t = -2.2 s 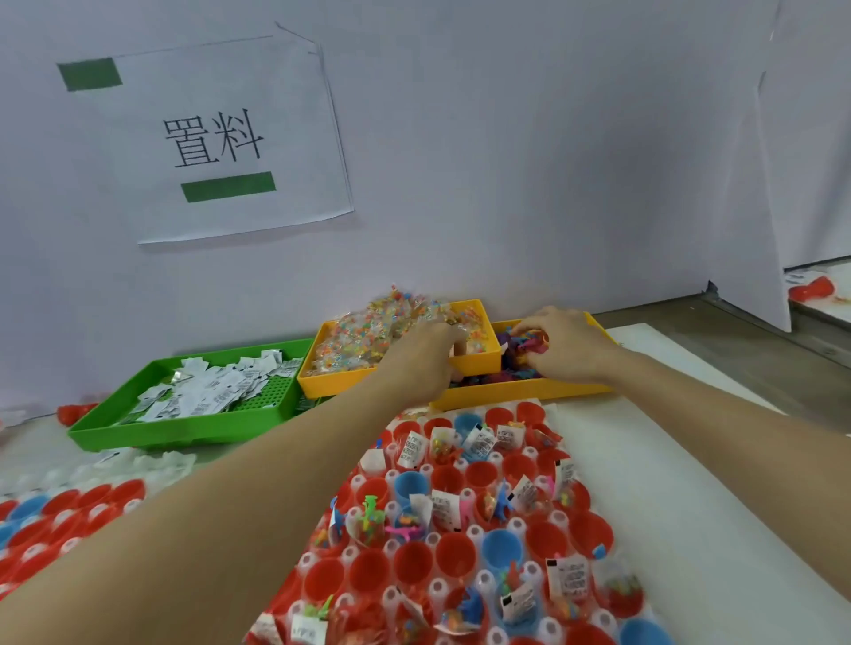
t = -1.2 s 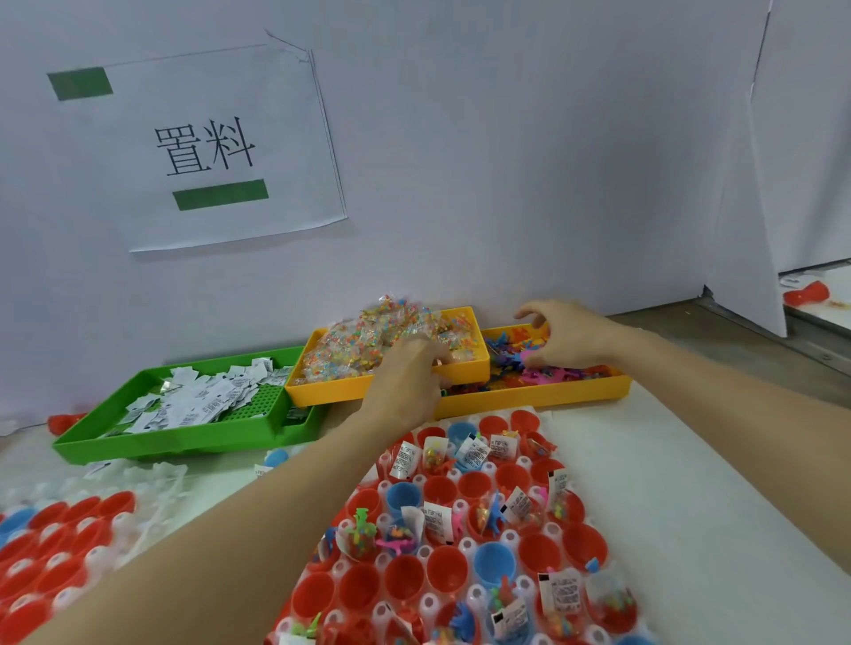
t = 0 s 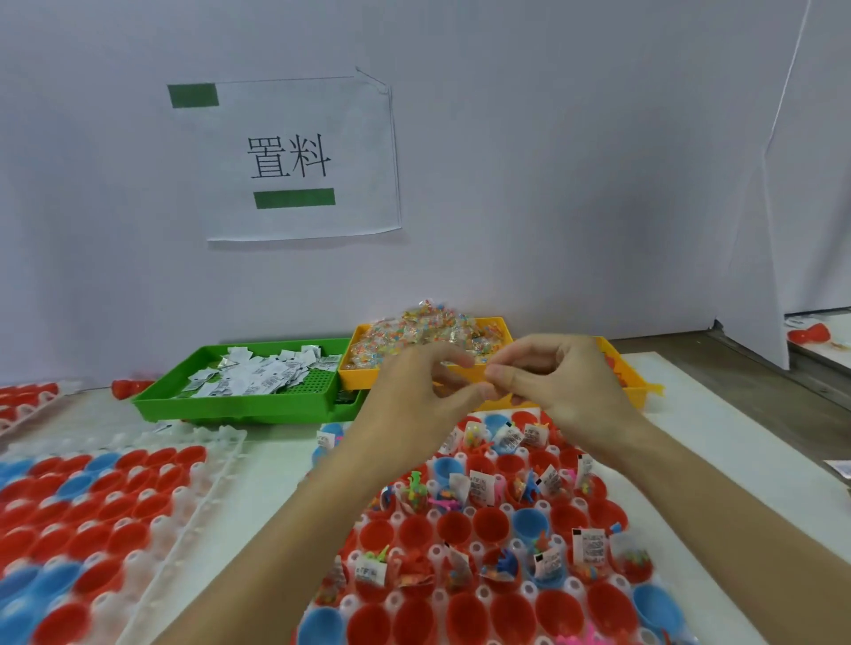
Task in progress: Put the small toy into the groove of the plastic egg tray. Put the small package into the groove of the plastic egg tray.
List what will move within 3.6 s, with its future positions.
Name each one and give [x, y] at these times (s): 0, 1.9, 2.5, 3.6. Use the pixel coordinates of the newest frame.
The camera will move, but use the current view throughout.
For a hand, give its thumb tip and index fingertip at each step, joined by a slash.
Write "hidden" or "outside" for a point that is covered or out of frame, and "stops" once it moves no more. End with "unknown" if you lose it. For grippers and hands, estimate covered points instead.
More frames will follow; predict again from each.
small yellow toy: [479, 368] outside stops

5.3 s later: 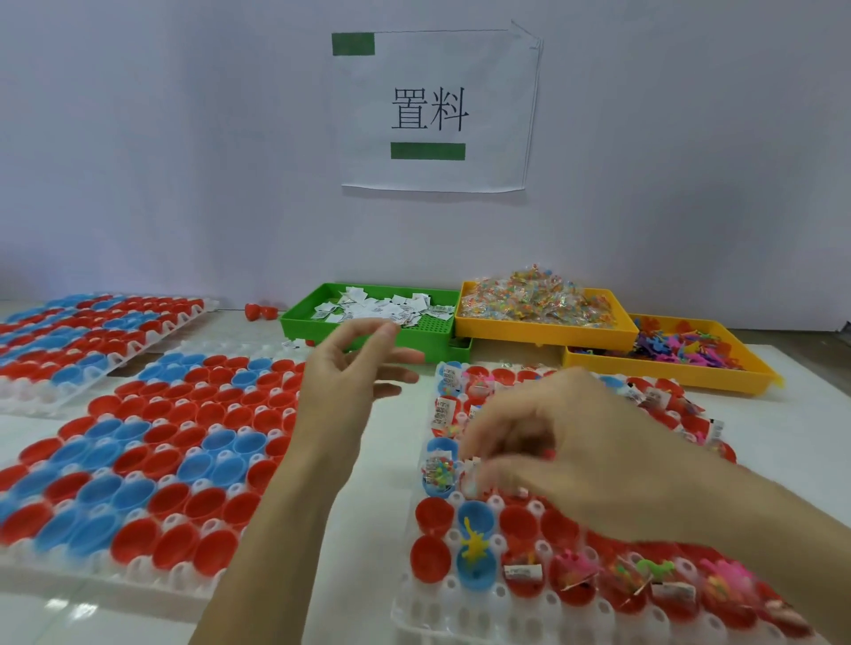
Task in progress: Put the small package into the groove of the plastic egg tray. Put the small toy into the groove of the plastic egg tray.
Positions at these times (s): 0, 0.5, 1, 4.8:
small clear packet: [471, 479] [473, 518] [476, 562] [476, 562]
left hand: [389, 324]/[399, 327] [399, 339]/[409, 342] [419, 355]/[433, 357] [598, 399]/[565, 387]

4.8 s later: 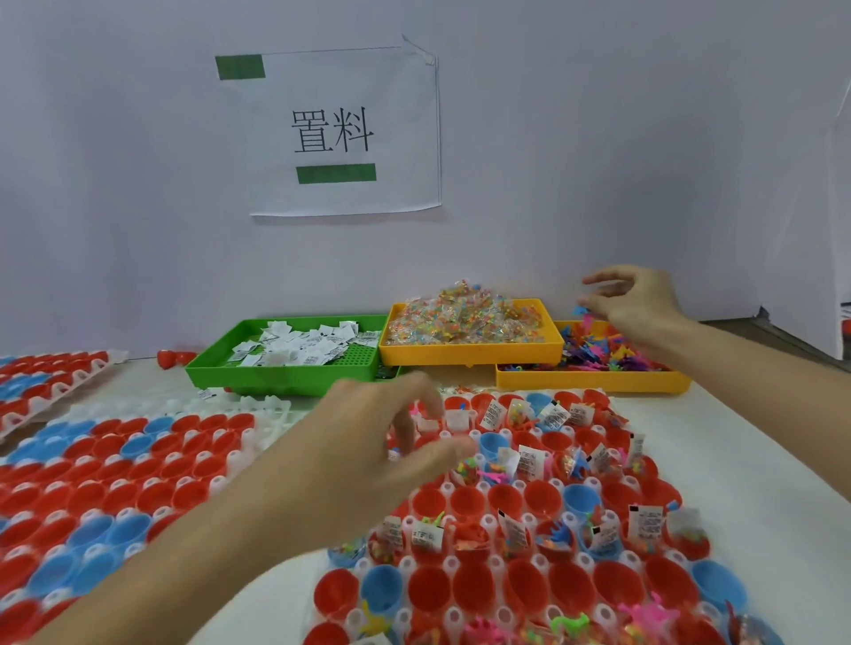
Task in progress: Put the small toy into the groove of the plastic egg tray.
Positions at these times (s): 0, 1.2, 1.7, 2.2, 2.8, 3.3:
small blue toy: [581, 311] [305, 495] [309, 556] [315, 630] stops
small clear packet: hidden hidden hidden [476, 297] [351, 523] [329, 546]
left hand: [484, 449]/[461, 431] [312, 507]/[319, 509] unknown
right hand: [580, 301]/[583, 281] [594, 340]/[579, 329] unknown

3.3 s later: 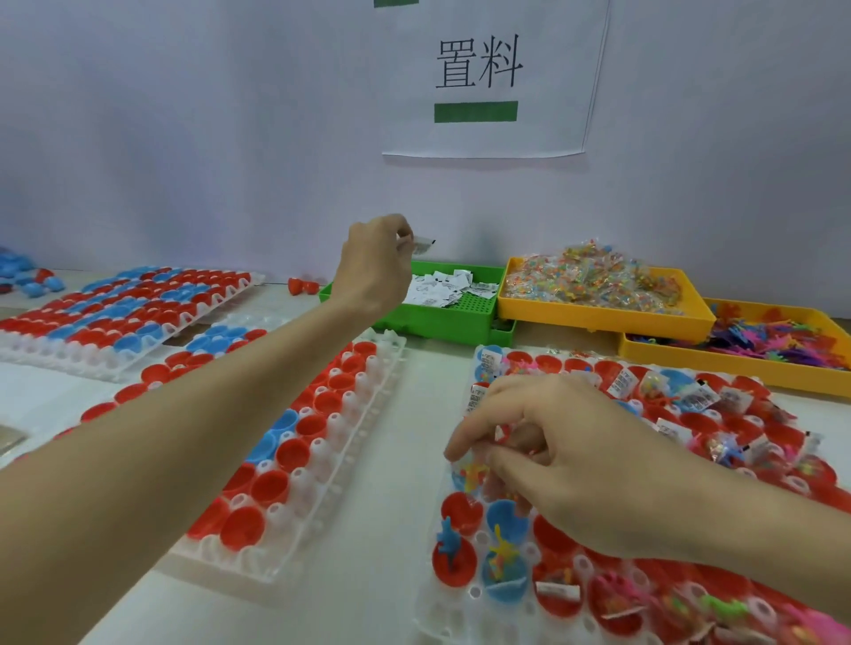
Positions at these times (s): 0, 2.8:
small clear packet: [473, 468] [461, 540]
left hand: [398, 237]/[408, 244] [476, 552]/[435, 535]
right hand: [468, 442]/[443, 462] [452, 485]/[420, 488]

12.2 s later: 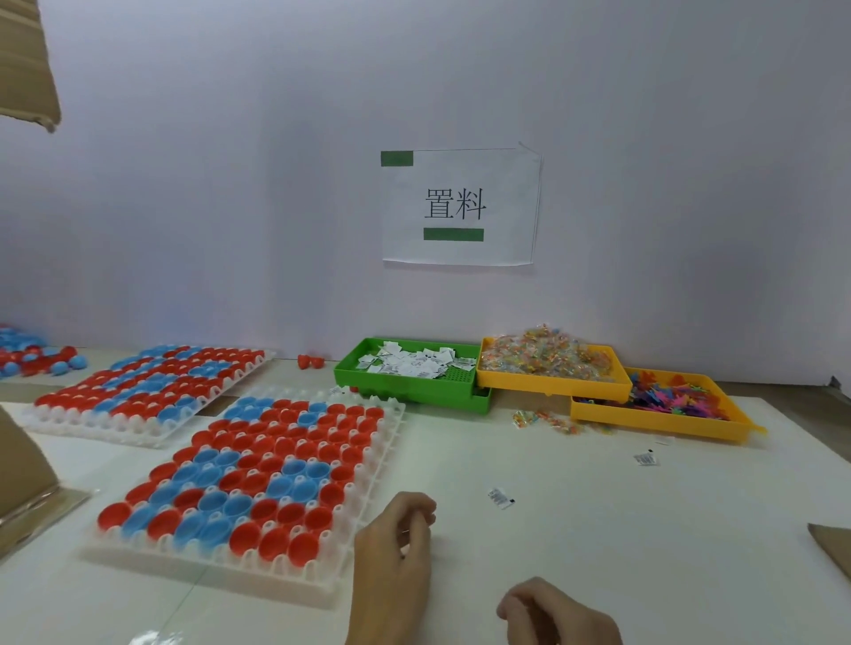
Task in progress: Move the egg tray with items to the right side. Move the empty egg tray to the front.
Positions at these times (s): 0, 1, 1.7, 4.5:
egg tray of empty red and blue shells: [266, 468] [266, 471] [375, 494] [523, 504]
left hand: [408, 519]/[440, 515] [249, 456]/[199, 454] [350, 486]/[300, 474] unknown
right hand: [514, 623]/outside [370, 518]/[362, 519] [475, 524]/[484, 554] unknown

